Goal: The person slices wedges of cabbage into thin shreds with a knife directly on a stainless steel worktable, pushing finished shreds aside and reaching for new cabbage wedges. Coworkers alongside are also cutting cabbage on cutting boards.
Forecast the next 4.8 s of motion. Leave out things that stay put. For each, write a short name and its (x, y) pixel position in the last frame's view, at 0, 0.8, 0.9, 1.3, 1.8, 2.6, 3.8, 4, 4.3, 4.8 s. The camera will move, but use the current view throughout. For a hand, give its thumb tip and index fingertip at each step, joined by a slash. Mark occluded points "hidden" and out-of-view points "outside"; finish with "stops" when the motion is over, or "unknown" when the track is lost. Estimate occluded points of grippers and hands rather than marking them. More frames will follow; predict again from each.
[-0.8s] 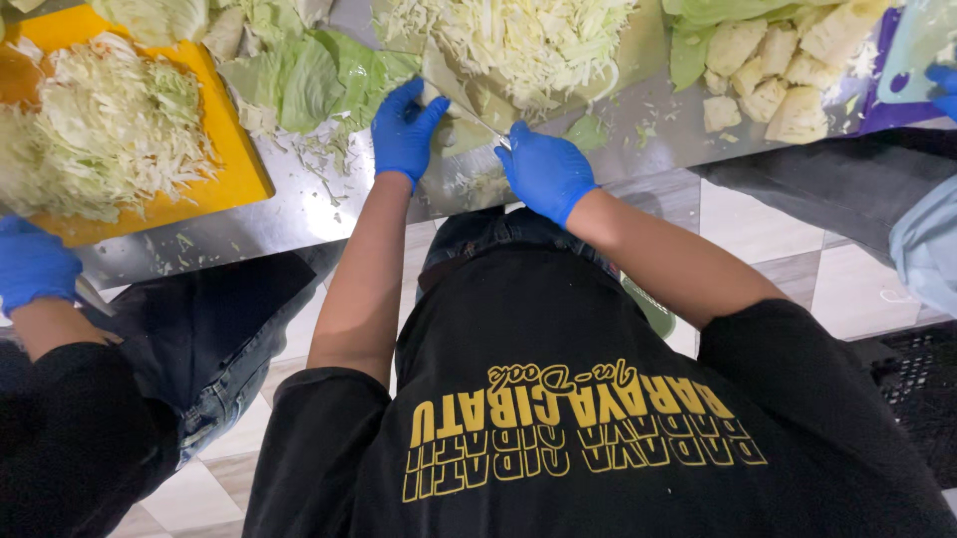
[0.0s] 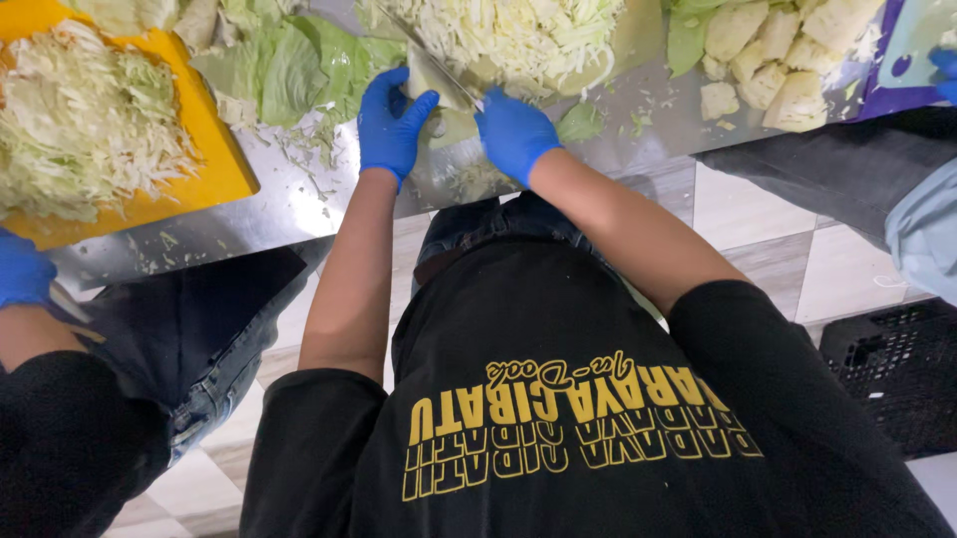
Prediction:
red-handled kitchen knife: (450, 75) (470, 137) (455, 141) (454, 147) (468, 137) (455, 104) (465, 121) (468, 105) (457, 111) (488, 91)
pale cabbage wedge: (429, 76) (427, 105) (426, 108) (428, 122) (430, 122) (432, 117) (442, 121) (444, 116) (439, 120) (380, 85)
left hand: (437, 97)/(406, 69) (446, 134)/(403, 86) (448, 136)/(404, 87) (462, 140)/(406, 95) (462, 144)/(420, 102) (463, 144)/(423, 99) (455, 134)/(424, 108) (455, 132)/(425, 106) (456, 131)/(424, 105) (393, 89)/(398, 67)
right hand: (481, 117)/(491, 105) (497, 165)/(523, 177) (488, 168)/(518, 190) (484, 173)/(512, 190) (494, 160)/(517, 168) (481, 137)/(503, 155) (486, 139)/(510, 156) (489, 129)/(513, 147) (475, 131)/(503, 147) (506, 87)/(509, 122)

